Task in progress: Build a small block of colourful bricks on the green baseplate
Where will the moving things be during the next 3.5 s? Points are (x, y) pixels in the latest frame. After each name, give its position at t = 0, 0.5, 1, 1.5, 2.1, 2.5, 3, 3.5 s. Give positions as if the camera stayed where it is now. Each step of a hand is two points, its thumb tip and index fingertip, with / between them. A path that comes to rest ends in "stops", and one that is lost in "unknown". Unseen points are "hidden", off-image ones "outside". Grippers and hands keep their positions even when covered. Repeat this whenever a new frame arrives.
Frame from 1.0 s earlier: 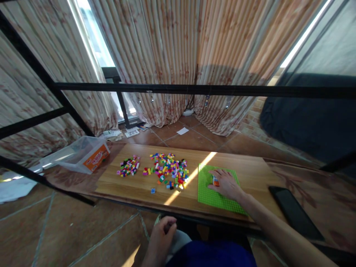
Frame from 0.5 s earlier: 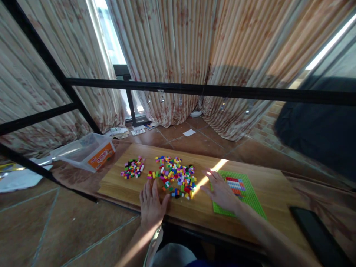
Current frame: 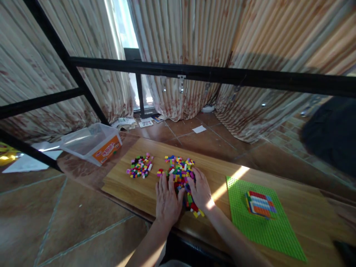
large pile of colourful bricks: (182, 182) (183, 186) (185, 191) (183, 192) (183, 190) (183, 188) (182, 186) (181, 180)
left hand: (182, 188)/(172, 174) (173, 162)/(169, 154) (178, 162)/(181, 161) (179, 166)/(183, 166) (168, 211)/(162, 188) (179, 228)/(172, 200) (179, 217)/(172, 196) (178, 200)/(175, 188)
right hand: (189, 177)/(191, 168) (189, 158)/(188, 152) (183, 159)/(178, 158) (186, 161)/(180, 163) (206, 178)/(197, 176) (202, 222)/(203, 208) (193, 212)/(191, 207) (189, 195)/(185, 192)

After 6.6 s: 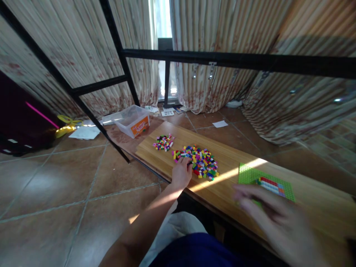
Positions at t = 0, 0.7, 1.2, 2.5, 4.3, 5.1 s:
lime green brick: hidden hidden hidden (210, 176) outside outside
left hand: (191, 166)/(192, 162) (175, 157)/(175, 151) (178, 154)/(178, 151) (212, 176)/(209, 174) unknown

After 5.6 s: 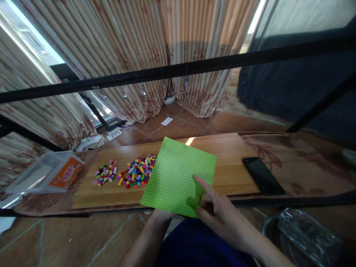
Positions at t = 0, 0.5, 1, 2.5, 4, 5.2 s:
green baseplate with brick block: (181, 177) (181, 169) (197, 177) (191, 175) stops
lime green brick: (197, 210) (212, 208) (226, 207) (188, 165) hidden (184, 163)
left hand: (169, 183)/(177, 181) (179, 168)/(186, 166) (198, 179)/(195, 160) (193, 181)/(184, 158) (188, 177)/(185, 162) (116, 193)/(113, 187)
right hand: (197, 208)/(193, 177) (207, 207)/(199, 192) (228, 206)/(222, 203) (190, 168)/(186, 165) (193, 168)/(189, 162) (195, 168)/(191, 162)

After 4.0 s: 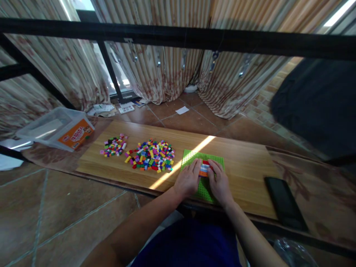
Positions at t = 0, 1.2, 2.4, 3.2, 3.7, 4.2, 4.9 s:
light blue brick: hidden hidden (141, 153) (202, 185) (210, 162) (205, 160) (206, 160)
left hand: (200, 177)/(202, 161) (121, 169)/(119, 162) (145, 154)/(146, 151) (203, 187)/(202, 189) (196, 177)/(196, 170) (197, 157)/(200, 156) (204, 160)/(204, 158)
right hand: (209, 169)/(206, 161) (211, 170)/(207, 162) (211, 169)/(207, 162) (202, 189)/(201, 182) (212, 165)/(210, 161) (206, 162)/(204, 160) (207, 162)/(202, 161)

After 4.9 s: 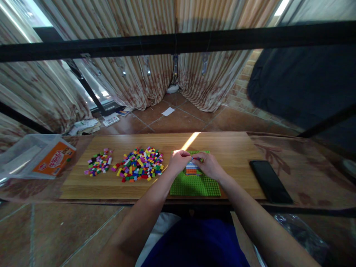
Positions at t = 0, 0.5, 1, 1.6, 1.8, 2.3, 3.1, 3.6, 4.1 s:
small green brick: hidden hidden hidden hidden hidden (139, 173) (179, 185) (201, 157) (195, 157)
left hand: (190, 159)/(191, 157) (188, 158)/(187, 153) (127, 188)/(129, 183) (129, 190)/(129, 181) (129, 190)/(129, 181) (128, 188)/(128, 182) (178, 185)/(177, 183) (182, 167)/(181, 164) (190, 156)/(191, 154)
right hand: (193, 160)/(190, 160) (194, 162)/(192, 155) (159, 181)/(156, 180) (142, 174)/(142, 172) (141, 174)/(142, 172) (139, 175)/(139, 173) (177, 189)/(177, 185) (203, 160)/(198, 157) (198, 159)/(193, 158)

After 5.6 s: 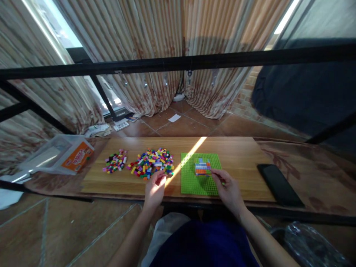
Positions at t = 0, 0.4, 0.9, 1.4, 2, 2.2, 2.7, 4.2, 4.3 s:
yellow brick: hidden hidden hidden hidden hidden (163, 169) (223, 166) (209, 160) (208, 161)
left hand: (166, 177)/(165, 173) (157, 182)/(156, 176) (158, 184)/(156, 175) (158, 185)/(156, 176) (157, 185)/(156, 176) stops
right hand: (213, 176)/(209, 173) (179, 184)/(175, 182) (165, 178)/(162, 177) (152, 161)/(153, 162) (152, 161)/(153, 161) (163, 172)/(162, 173) (225, 166)/(221, 162) (208, 165)/(206, 160) (208, 165)/(206, 160)

